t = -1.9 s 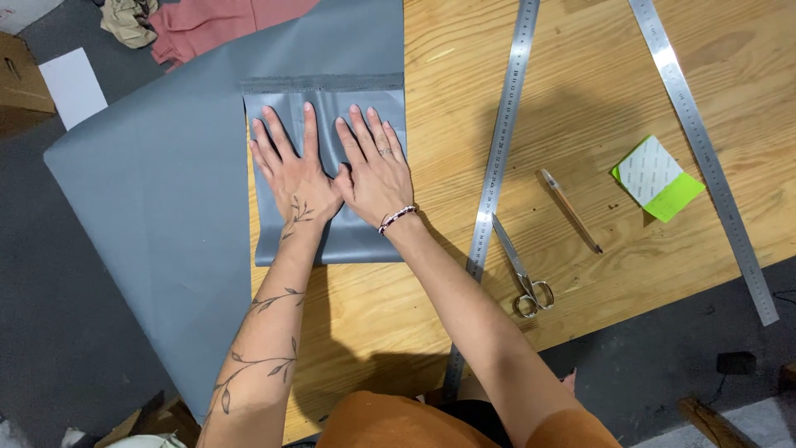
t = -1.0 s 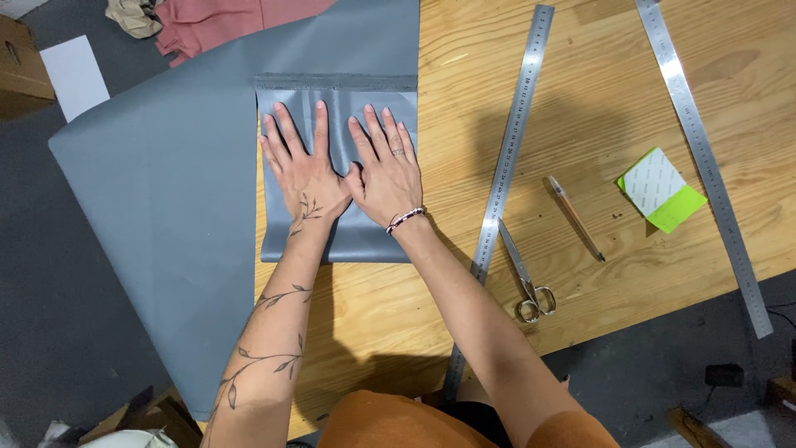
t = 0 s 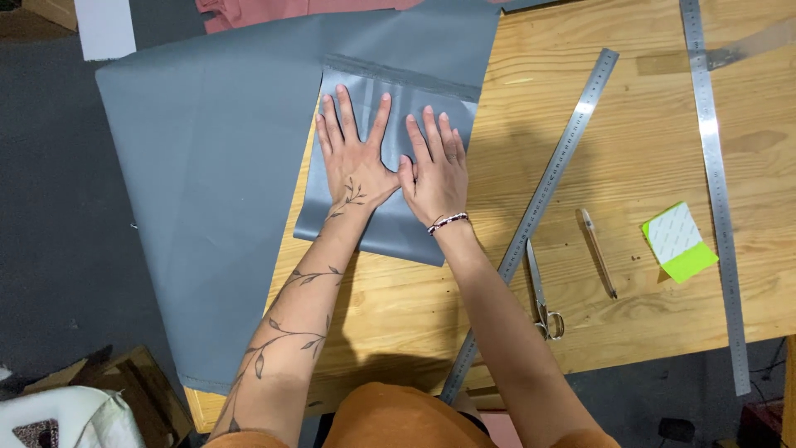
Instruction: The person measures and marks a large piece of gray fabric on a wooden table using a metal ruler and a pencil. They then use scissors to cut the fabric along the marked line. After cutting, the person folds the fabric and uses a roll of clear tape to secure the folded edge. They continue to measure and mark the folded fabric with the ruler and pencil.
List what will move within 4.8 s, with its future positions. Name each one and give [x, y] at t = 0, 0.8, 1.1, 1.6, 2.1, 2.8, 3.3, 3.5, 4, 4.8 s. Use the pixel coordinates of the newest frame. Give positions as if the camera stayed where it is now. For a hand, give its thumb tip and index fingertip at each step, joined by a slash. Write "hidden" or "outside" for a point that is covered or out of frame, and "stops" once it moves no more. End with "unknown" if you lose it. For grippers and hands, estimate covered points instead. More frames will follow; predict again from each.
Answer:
small clear plastic pin box: [744, 47] [744, 47] [744, 47] [744, 47] [744, 47] [744, 47] [744, 47] [744, 47] [744, 47] [489, 138]
left hand: [402, 160]/[387, 94] [401, 162]/[371, 91] [398, 140]/[367, 94] [389, 148]/[382, 112] [408, 252]/[372, 185] [412, 128]/[411, 103] [421, 136]/[426, 108] [441, 156]/[432, 108] [456, 169]/[432, 108] [446, 162]/[429, 100]
right hand: [404, 158]/[408, 118] [402, 158]/[409, 119] [401, 157]/[409, 118] [394, 160]/[404, 116] [394, 162]/[404, 117] [397, 168]/[409, 121] [404, 182]/[421, 122] [444, 178]/[448, 152] [695, 79]/[731, 52] [510, 154]/[531, 125]

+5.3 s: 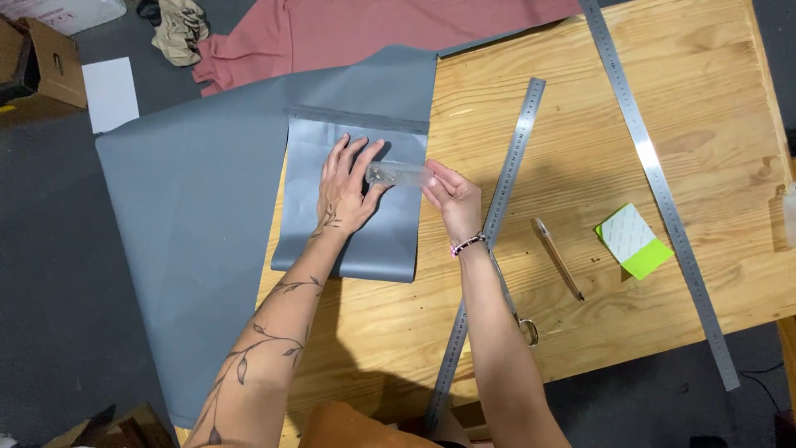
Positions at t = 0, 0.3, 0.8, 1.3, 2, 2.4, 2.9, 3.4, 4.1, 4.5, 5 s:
small clear plastic pin box: [398, 174] [399, 175] [400, 168] [401, 171] [515, 117] stops
left hand: [391, 179]/[383, 142] [391, 185]/[384, 159] [396, 183]/[384, 158] [401, 188]/[389, 151] [407, 195]/[390, 148] [407, 194]/[391, 143] [406, 197]/[389, 143] [406, 198]/[388, 140] [406, 199]/[393, 138] stops
right hand: [429, 179]/[432, 159] [430, 175]/[440, 156] [459, 172]/[457, 163] [397, 184]/[426, 151] [492, 131]/[539, 100] [454, 174]/[453, 162] [438, 148]/[444, 145] [420, 140]/[422, 138] stops

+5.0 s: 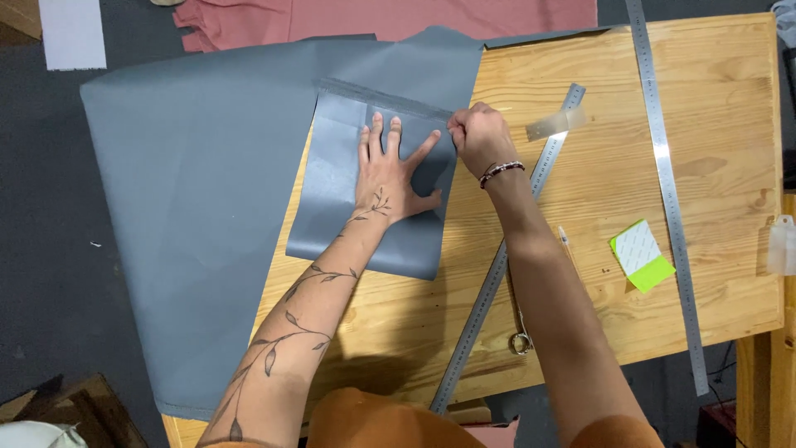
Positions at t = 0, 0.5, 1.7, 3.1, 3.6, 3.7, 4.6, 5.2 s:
left hand: [434, 194]/[439, 129] [437, 195]/[426, 125] [439, 191]/[435, 129] [381, 148]/[356, 111] [380, 147]/[343, 107] [382, 149]/[343, 107] [366, 141]/[344, 108] [373, 152]/[361, 110]
right hand: [453, 128]/[454, 133] [452, 130]/[454, 130] [481, 180]/[488, 162] [372, 107]/[374, 104] [374, 113]/[375, 110] [373, 112]/[374, 111] [367, 109]/[366, 106] [404, 159]/[410, 158]

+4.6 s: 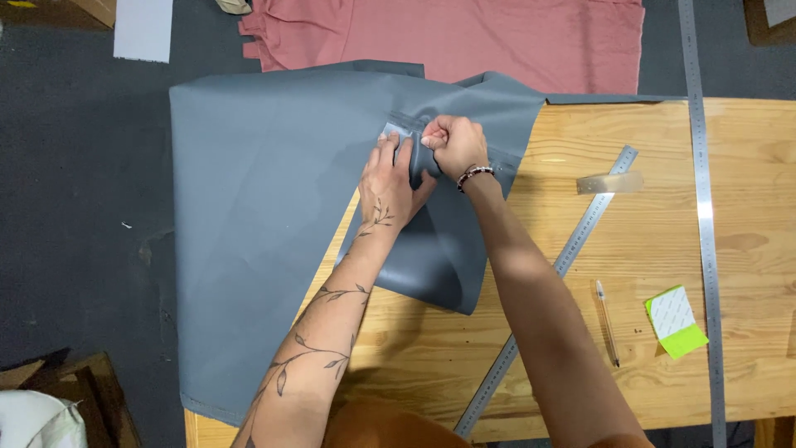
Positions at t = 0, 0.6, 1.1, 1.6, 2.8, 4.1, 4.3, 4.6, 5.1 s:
short steel ruler: [551, 281] [551, 281] [551, 281] [551, 281] [551, 281] [549, 330] [547, 321] [559, 332] [588, 304]
clear ballpoint pen: [607, 322] [607, 322] [607, 322] [607, 322] [607, 322] [564, 367] [578, 382] [550, 378] [572, 387]
left hand: [424, 174]/[409, 140] [428, 184]/[425, 144] [466, 255]/[465, 211] [495, 386]/[487, 336] [475, 405]/[473, 387] outside/[474, 435] outside/[472, 423] outside/[483, 436] outside
right hand: [426, 142]/[425, 140] [459, 196]/[466, 196] [558, 342]/[564, 343] [539, 378]/[541, 375] [498, 415]/[486, 401] [566, 367]/[554, 356] [570, 374]/[555, 366] [542, 373]/[525, 364] [583, 375]/[566, 373]

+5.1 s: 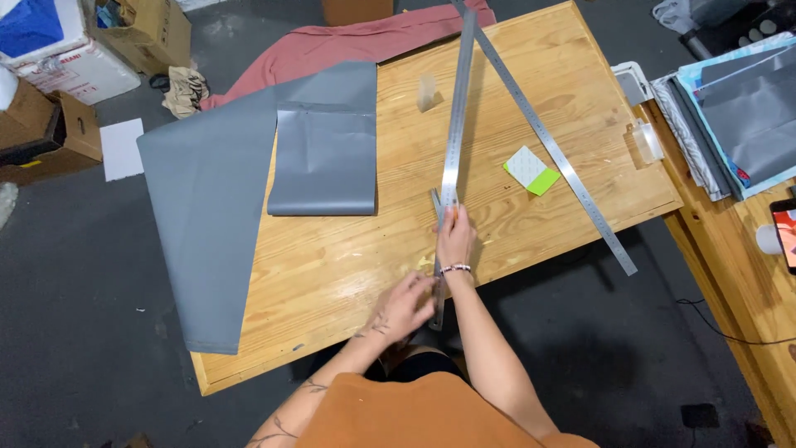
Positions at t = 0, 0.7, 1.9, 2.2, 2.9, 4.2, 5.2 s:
short steel ruler: [451, 174] [361, 222] [357, 224] [359, 222] [359, 221] [385, 219] [387, 196]
clear ballpoint pen: [444, 219] [362, 288] [366, 231] [362, 234] [359, 232] [371, 204] hidden
left hand: [433, 300]/[437, 280] [355, 164]/[355, 133] [359, 199]/[357, 134] [361, 197]/[356, 134] [362, 197]/[357, 133] [363, 179]/[358, 133] [349, 137]/[315, 102]
right hand: [448, 208]/[444, 218] [361, 287]/[364, 289] [346, 241]/[364, 226] [354, 243]/[363, 225] [352, 241]/[363, 224] [382, 215]/[393, 206] [367, 120]/[366, 108]

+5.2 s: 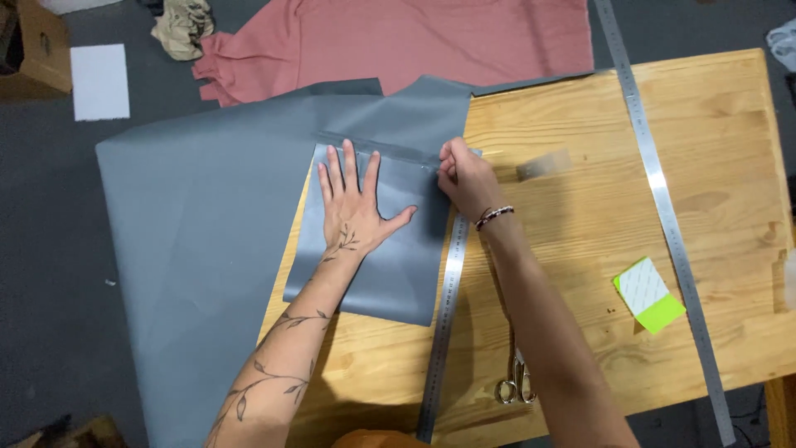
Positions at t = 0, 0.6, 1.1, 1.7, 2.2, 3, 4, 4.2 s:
left hand: [415, 211]/[375, 152] [414, 208]/[376, 151] [414, 210]/[359, 147] [397, 207]/[335, 143] [395, 212]/[340, 143] [399, 206]/[348, 147] stops
right hand: [438, 174]/[443, 162] [446, 176]/[445, 168] [458, 172]/[453, 159] [356, 155]/[356, 151] [357, 151]/[344, 139] [371, 159]/[359, 145] [497, 216]/[501, 206] [427, 166]/[429, 155]

